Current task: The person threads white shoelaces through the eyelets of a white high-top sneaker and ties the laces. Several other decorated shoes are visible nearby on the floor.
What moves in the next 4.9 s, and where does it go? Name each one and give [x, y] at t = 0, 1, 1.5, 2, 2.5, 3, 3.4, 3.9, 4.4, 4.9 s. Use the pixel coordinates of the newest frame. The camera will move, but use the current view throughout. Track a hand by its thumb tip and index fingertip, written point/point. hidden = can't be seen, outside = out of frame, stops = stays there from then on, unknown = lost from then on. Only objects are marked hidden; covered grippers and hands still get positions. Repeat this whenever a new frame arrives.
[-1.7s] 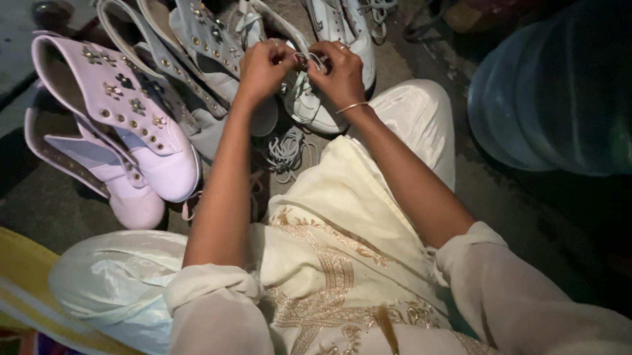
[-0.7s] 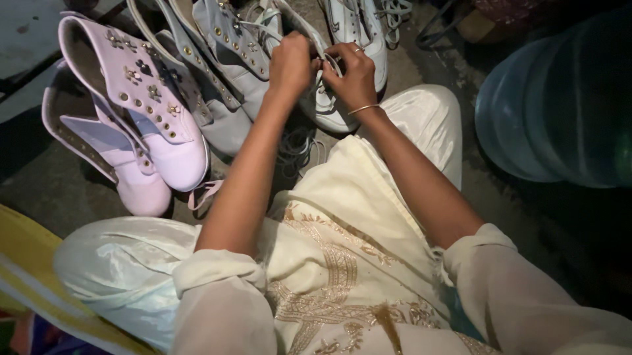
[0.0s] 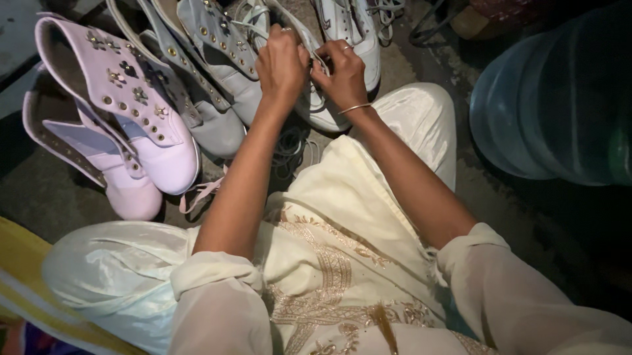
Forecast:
white shoelace: [311, 71] [313, 70] [318, 62] [302, 64] [313, 66] [312, 63] [310, 65] [304, 60] [305, 69] [304, 69]
left hand: [300, 49]/[293, 47] [299, 55]/[299, 38] [300, 43]/[294, 42] [241, 7]/[239, 2] [306, 78]/[303, 66] [303, 68]/[299, 55] [300, 37]/[290, 40] [285, 20]/[273, 16] [282, 47]/[277, 32] [285, 47]/[282, 37]
right hand: [315, 62]/[322, 54] [338, 44]/[328, 47] [315, 66]/[323, 49] [315, 67]/[324, 57] [320, 68]/[323, 55] [319, 70]/[319, 48] [313, 66]/[320, 46] [314, 65]/[320, 49] [317, 66]/[314, 40] [315, 62]/[307, 47]

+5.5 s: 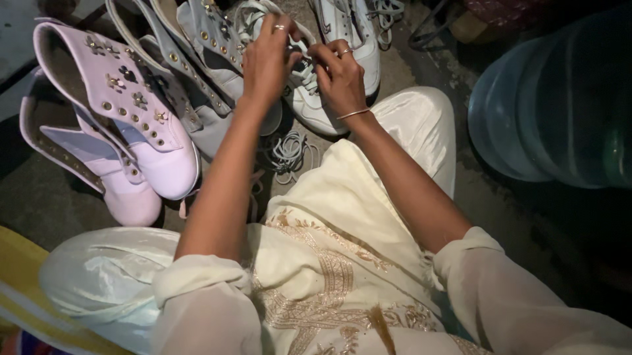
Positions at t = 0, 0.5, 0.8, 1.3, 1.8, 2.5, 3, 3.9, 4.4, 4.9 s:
white shoelace: [305, 71] [306, 76] [305, 77] [306, 72] [304, 75] [318, 66] [309, 78] [318, 98] [309, 88] [302, 78]
left hand: [295, 57]/[296, 41] [297, 67]/[302, 51] [297, 67]/[301, 51] [278, 53]/[282, 51] [258, 46]/[255, 48] [293, 68]/[291, 62] [307, 58]/[301, 56] [310, 120]/[309, 113] [292, 68]/[288, 52] [289, 68]/[286, 62]
right hand: [318, 63]/[311, 50] [316, 67]/[310, 49] [316, 67]/[310, 48] [322, 66]/[310, 49] [322, 55]/[316, 32] [392, 13]/[379, 20] [314, 85]/[312, 88] [344, 62]/[340, 53] [326, 88]/[323, 88] [308, 83]/[307, 77]

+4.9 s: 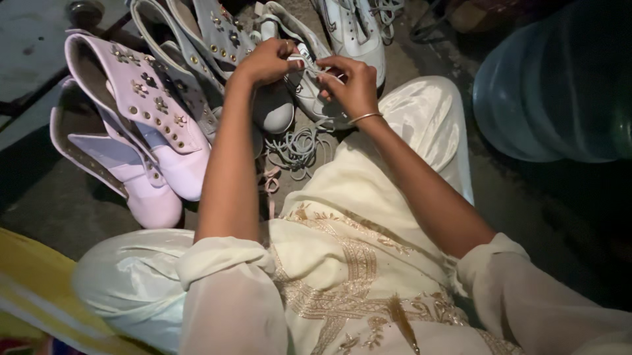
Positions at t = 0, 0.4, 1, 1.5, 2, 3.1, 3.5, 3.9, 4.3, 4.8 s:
white shoelace: [314, 73] [313, 74] [304, 70] [300, 75] [302, 73] [311, 76] [307, 75] [320, 62] [317, 62] [316, 75]
left hand: [300, 65]/[296, 60] [300, 65]/[296, 59] [300, 68]/[296, 61] [301, 71]/[297, 64] [301, 72]/[300, 62] [298, 75]/[301, 64] [297, 81]/[301, 67] [303, 74]/[304, 62] [308, 61]/[308, 58] [287, 29]/[285, 21]
right hand: [321, 76]/[320, 71] [317, 75]/[324, 72] [302, 83]/[310, 78] [304, 78]/[313, 75] [305, 77]/[312, 74] [320, 58]/[317, 56] [315, 74]/[306, 63] [342, 12]/[343, 17] [340, 27]/[335, 17] [336, 86]/[327, 58]

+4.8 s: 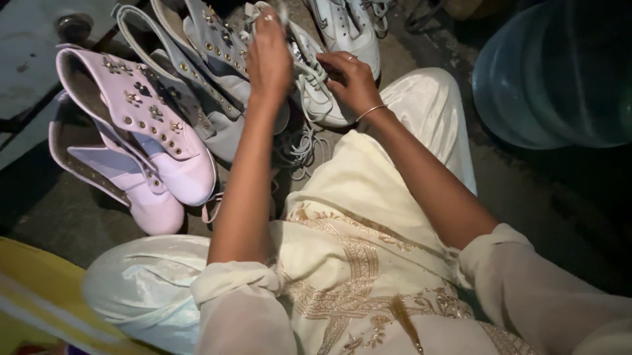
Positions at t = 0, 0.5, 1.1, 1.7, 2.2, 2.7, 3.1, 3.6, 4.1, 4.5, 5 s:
white shoelace: [309, 74] [295, 59] [308, 71] [302, 63] [305, 69] [306, 66] [305, 66] [304, 63] [309, 66] stops
left hand: [277, 30]/[275, 22] outside [279, 37]/[281, 33] [249, 27]/[252, 15] [275, 41]/[280, 38] [277, 59]/[292, 53] [279, 50]/[276, 46] [271, 33]/[266, 41] [303, 78]/[295, 45] [297, 74]/[297, 68] [300, 76]/[297, 73]
right hand: [330, 85]/[319, 56] [324, 89]/[316, 56] [325, 82]/[321, 58] [324, 82]/[321, 58] [326, 81]/[304, 53] [326, 68]/[308, 40] [330, 68]/[313, 39] [331, 69]/[315, 37] [326, 70]/[310, 40] [312, 73]/[311, 63] [321, 68]/[321, 64]

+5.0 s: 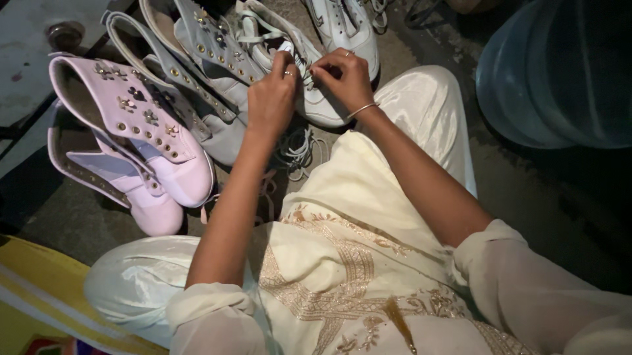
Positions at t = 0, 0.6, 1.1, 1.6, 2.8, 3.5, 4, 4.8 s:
left hand: [294, 78]/[291, 74] [304, 73]/[295, 69] [293, 72]/[289, 47] [283, 60]/[280, 55] [283, 56]/[267, 39] [290, 72]/[293, 65] [287, 57]/[286, 58] [289, 51]/[275, 26]
right hand: [316, 68]/[317, 64] [311, 65]/[314, 56] [323, 52]/[316, 55] [317, 57]/[312, 50] [303, 75]/[304, 64] [314, 57]/[310, 54] [314, 60]/[313, 49] [324, 52]/[315, 46]

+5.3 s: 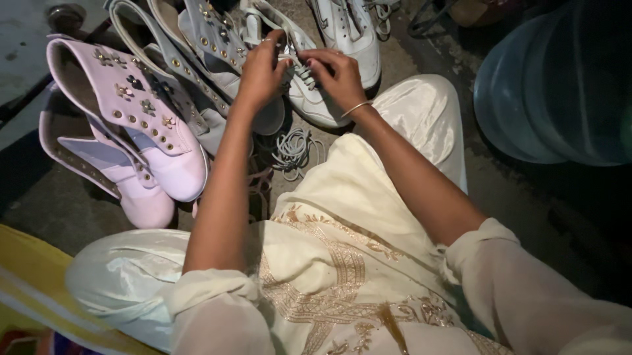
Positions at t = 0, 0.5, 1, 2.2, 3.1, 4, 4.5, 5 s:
white shoelace: [301, 69] [289, 58] [315, 52] [341, 62] [316, 73] [308, 70] stops
left hand: [290, 59]/[282, 29] [286, 71]/[276, 44] [297, 74]/[297, 65] [327, 75]/[323, 63] [305, 53]/[295, 52] [302, 52]/[296, 52] [298, 56]/[298, 48] [301, 52]/[299, 48]
right hand: [311, 60]/[303, 50] [294, 56]/[291, 60] [338, 33]/[334, 32] [404, 13]/[395, 11] [334, 51]/[327, 49] [316, 46]/[318, 42] [312, 45]/[313, 40] [317, 44]/[320, 41]

